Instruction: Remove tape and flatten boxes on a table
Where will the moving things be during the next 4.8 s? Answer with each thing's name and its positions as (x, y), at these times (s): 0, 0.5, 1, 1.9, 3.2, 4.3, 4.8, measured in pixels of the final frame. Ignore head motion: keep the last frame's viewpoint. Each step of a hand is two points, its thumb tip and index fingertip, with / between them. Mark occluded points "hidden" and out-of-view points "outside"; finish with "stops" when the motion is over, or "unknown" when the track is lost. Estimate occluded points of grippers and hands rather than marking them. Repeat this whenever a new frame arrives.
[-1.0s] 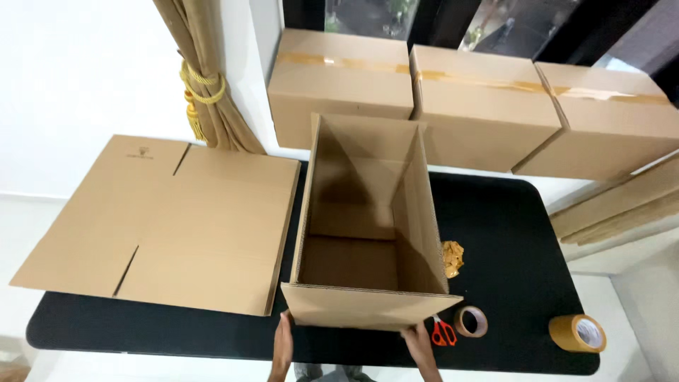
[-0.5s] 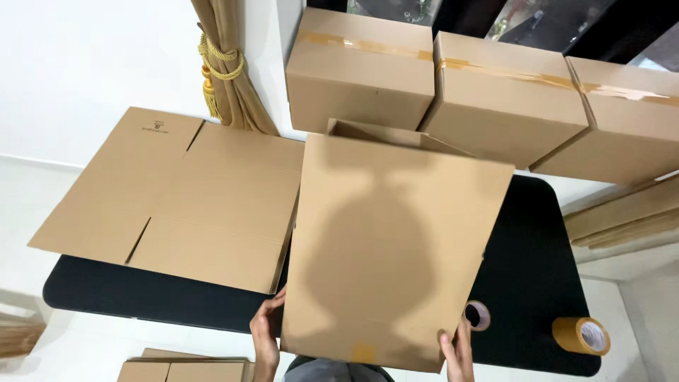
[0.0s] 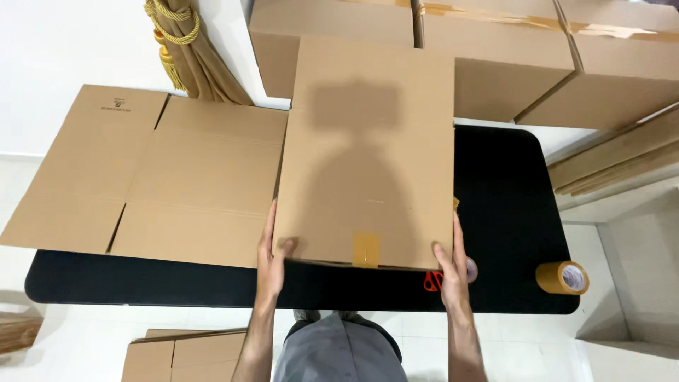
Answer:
open cardboard box: (369, 159) (364, 155) (361, 150) (359, 146) (355, 143) (366, 137) (366, 135)
strip of brown packing tape: (366, 250) (368, 230) (363, 228) (363, 231) (361, 243) (370, 242) (363, 247)
left hand: (291, 243)/(275, 203) (294, 214)/(270, 191) (339, 209)/(343, 188) (337, 208)/(340, 186) (345, 238)/(346, 211) (363, 226)/(356, 199) (369, 230)/(360, 186)
right hand: (436, 247)/(457, 216) (431, 226)/(445, 206) (374, 222)/(378, 209) (377, 226)/(375, 225) (364, 245)/(359, 242) (366, 253)/(365, 249) (365, 249)/(362, 250)

